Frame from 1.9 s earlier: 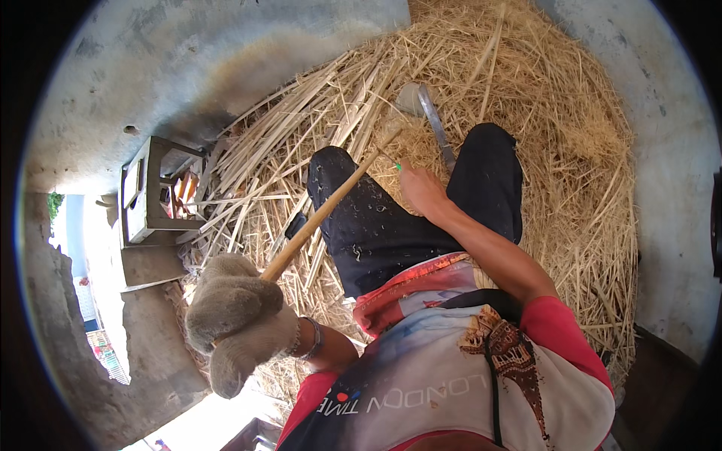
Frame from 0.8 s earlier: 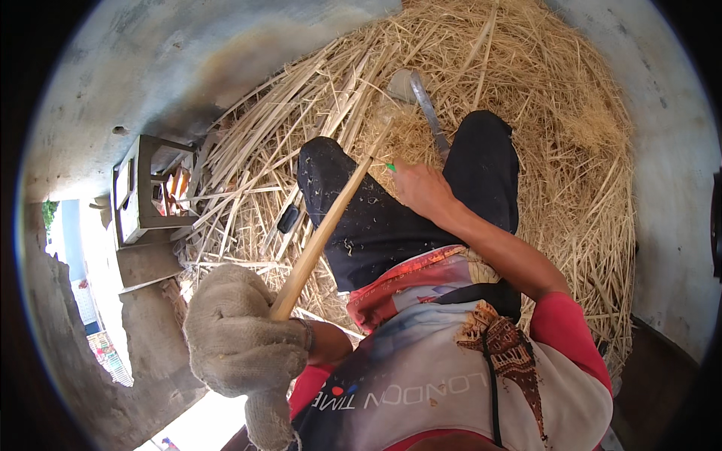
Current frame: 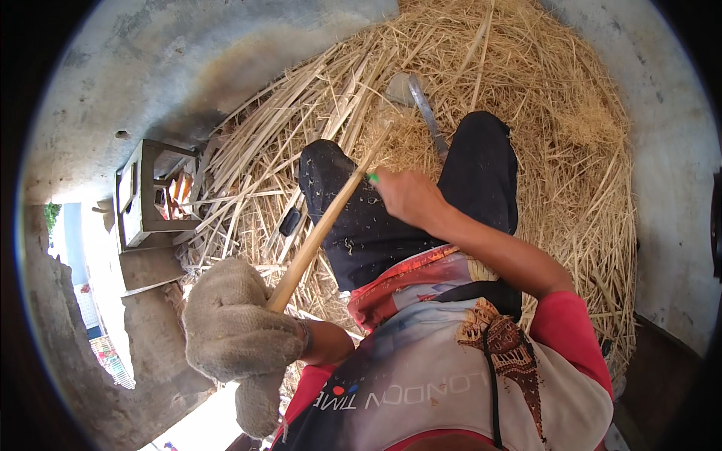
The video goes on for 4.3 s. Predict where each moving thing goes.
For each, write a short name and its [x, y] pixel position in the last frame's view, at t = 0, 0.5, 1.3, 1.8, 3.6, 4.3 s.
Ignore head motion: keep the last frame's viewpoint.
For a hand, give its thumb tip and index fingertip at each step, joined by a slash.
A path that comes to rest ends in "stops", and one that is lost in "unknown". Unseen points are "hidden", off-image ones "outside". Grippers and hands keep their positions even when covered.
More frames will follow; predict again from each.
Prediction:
long bamboo strip: [331, 215] [326, 218] [338, 202] [315, 231] [324, 244] [334, 234]
green utility knife: [372, 177] [392, 155] [457, 162] [388, 158] [370, 231] [397, 194]
left hand: [298, 349]/[273, 344] [266, 401]/[274, 335] [257, 422]/[269, 342] [241, 424]/[262, 380] [324, 378]/[289, 386] [291, 380]/[285, 368]
right hand: [387, 182]/[392, 178] [395, 162]/[401, 164] [426, 149]/[427, 140] [371, 163]/[387, 168] [368, 251]/[377, 245] [396, 203]/[409, 205]

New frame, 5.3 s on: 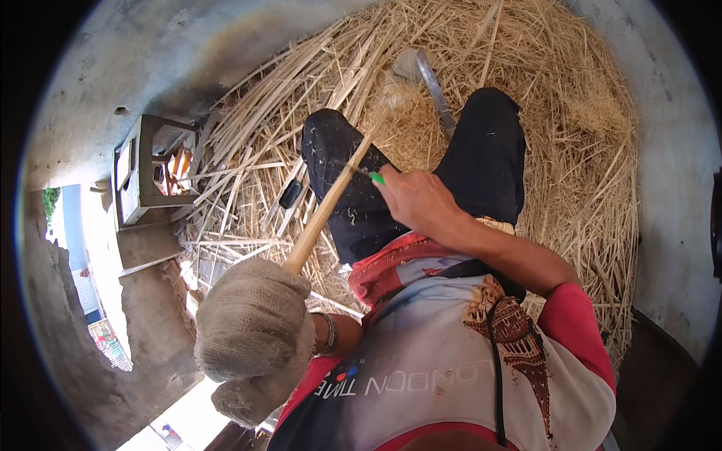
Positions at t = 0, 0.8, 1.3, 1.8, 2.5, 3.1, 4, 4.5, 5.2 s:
long bamboo strip: [335, 194] [336, 191] [343, 186] [336, 179] [316, 183] [309, 181] [316, 176] [327, 164] [299, 185]
green utility knife: [376, 177] [376, 183] [395, 153] [385, 159] [373, 160] [383, 133] [381, 143] [408, 134] [383, 147]
left hand: [275, 357]/[279, 346] [268, 351]/[278, 341] [259, 334]/[276, 329] [249, 333]/[273, 326] [230, 340]/[261, 324] [219, 348]/[273, 319] [223, 338]/[269, 309] [217, 331]/[260, 307] [192, 372]/[230, 314]
right hand: [377, 197]/[391, 195] [373, 190]/[386, 186] [397, 159]/[407, 158] [394, 166]/[400, 166] [376, 169]/[388, 167] [387, 139]/[395, 137] [387, 148]/[396, 146] [406, 138]/[412, 133] [383, 163]/[383, 155]

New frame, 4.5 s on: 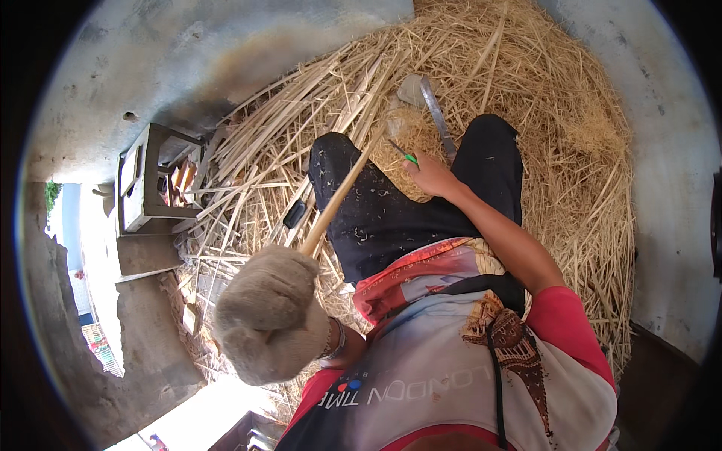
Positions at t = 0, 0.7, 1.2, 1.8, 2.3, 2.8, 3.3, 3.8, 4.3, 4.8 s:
long bamboo strip: [346, 185] [316, 204] [345, 196] [361, 228] [379, 234] [365, 228] [363, 226] [358, 217] [339, 212] [336, 214]
green utility knife: [411, 159] [388, 171] [394, 198] [432, 194] [417, 220] [409, 272] [395, 256] [387, 256] [382, 200] [364, 236]
left hand: [238, 336]/[278, 316] [204, 378]/[246, 323] [317, 325]/[328, 282] [368, 368]/[348, 323] [390, 364]/[361, 325] [384, 361]/[352, 322] [381, 346]/[345, 313] [377, 335]/[338, 303] [346, 302]/[318, 281] [323, 277]/[296, 266]
right hand: [408, 163]/[414, 158] [388, 187]/[387, 179] [396, 210]/[403, 217] [428, 209]/[425, 215] [413, 232]/[413, 227] [400, 289]/[401, 272] [393, 272]/[399, 264] [391, 264]/[401, 257] [386, 214]/[398, 210] [367, 245]/[380, 236]

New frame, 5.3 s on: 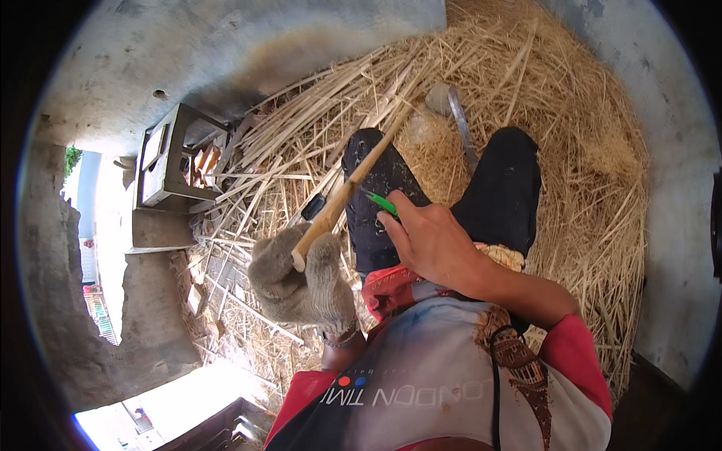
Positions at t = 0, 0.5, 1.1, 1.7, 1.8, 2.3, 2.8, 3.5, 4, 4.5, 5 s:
long bamboo strip: [353, 182] [344, 175] [346, 170] [341, 175] [335, 174] [362, 174] [342, 169] [366, 166] [363, 161] [358, 163] [348, 184]
green utility knife: [380, 202] [361, 195] [367, 182] [361, 177] [356, 175] [410, 176] [355, 201] [376, 181] [395, 158] [416, 160] [414, 206]
left hand: [316, 242]/[281, 237] [285, 226]/[272, 225] [280, 212]/[279, 216] [288, 210]/[275, 212] [272, 205]/[271, 207] [340, 203]/[300, 198] [309, 200]/[273, 192] [333, 199]/[301, 186] [333, 194]/[307, 183] [346, 198]/[317, 187] [347, 241]/[318, 230]
right hand: [385, 221]/[399, 214] [371, 211]/[383, 205] [374, 197]/[384, 192] [363, 188]/[375, 188] [363, 190]/[375, 190] [411, 191]/[419, 186] [364, 219]/[379, 210] [379, 202]/[393, 200] [401, 174]/[413, 177] [413, 177]/[424, 171] [415, 227]/[415, 209]

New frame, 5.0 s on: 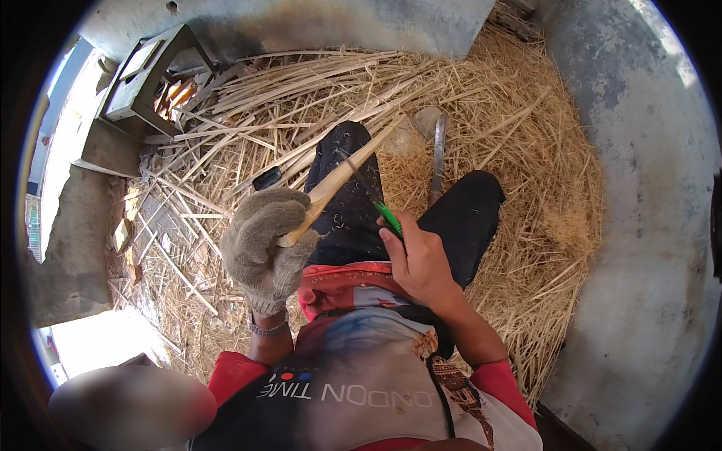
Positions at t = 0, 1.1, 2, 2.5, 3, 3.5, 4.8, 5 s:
long bamboo strip: [343, 173] [350, 166] [359, 157] [343, 145] [358, 145] [360, 147] [372, 143] [372, 143]
green utility knife: [387, 214] [375, 174] [363, 174] [352, 170] [385, 157] [367, 170] [396, 146] [387, 146]
left hand: [321, 231]/[296, 209] [305, 211]/[286, 187] [298, 192]/[276, 173] [251, 171]/[248, 162] [283, 172]/[271, 163] [280, 171]/[268, 159] [292, 160]/[277, 146] [287, 161]/[279, 149]
right hand: [381, 234]/[387, 217] [371, 186]/[383, 191] [363, 185]/[379, 192] [352, 187]/[367, 193] [379, 169]/[393, 176] [370, 180]/[382, 186] [388, 154]/[396, 165] [388, 157]/[395, 163]

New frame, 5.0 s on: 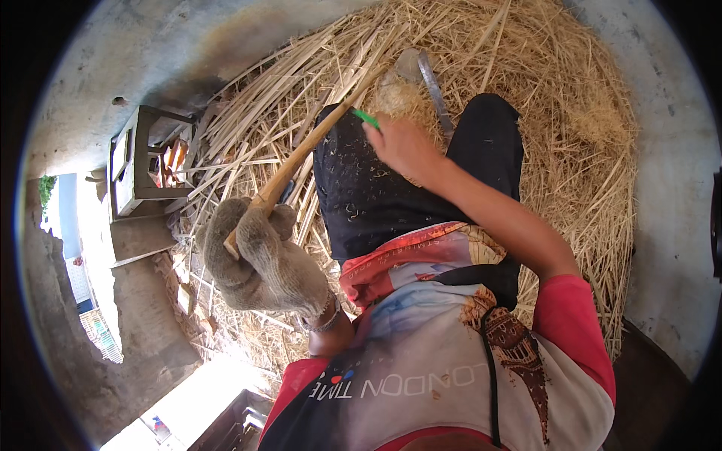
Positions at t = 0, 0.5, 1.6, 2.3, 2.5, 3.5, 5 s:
long bamboo strip: [308, 144] [310, 142] [320, 132] [307, 152] [304, 157] [306, 164] [302, 151]
green utility knife: [364, 117] [403, 108] [417, 81] [368, 108] [376, 103] [368, 142] [330, 177]
left hand: [229, 216]/[226, 202] [231, 219]/[229, 203] [231, 210]/[234, 204] [201, 261]/[203, 239] [206, 260]/[208, 241] [258, 252]/[238, 242] [262, 212]/[244, 211]
right hand: [369, 128]/[383, 129] [406, 114]/[416, 118] [425, 89]/[432, 86] [370, 118]/[380, 119] [378, 111]/[386, 110] [366, 165]/[380, 162] [344, 181]/[359, 174]

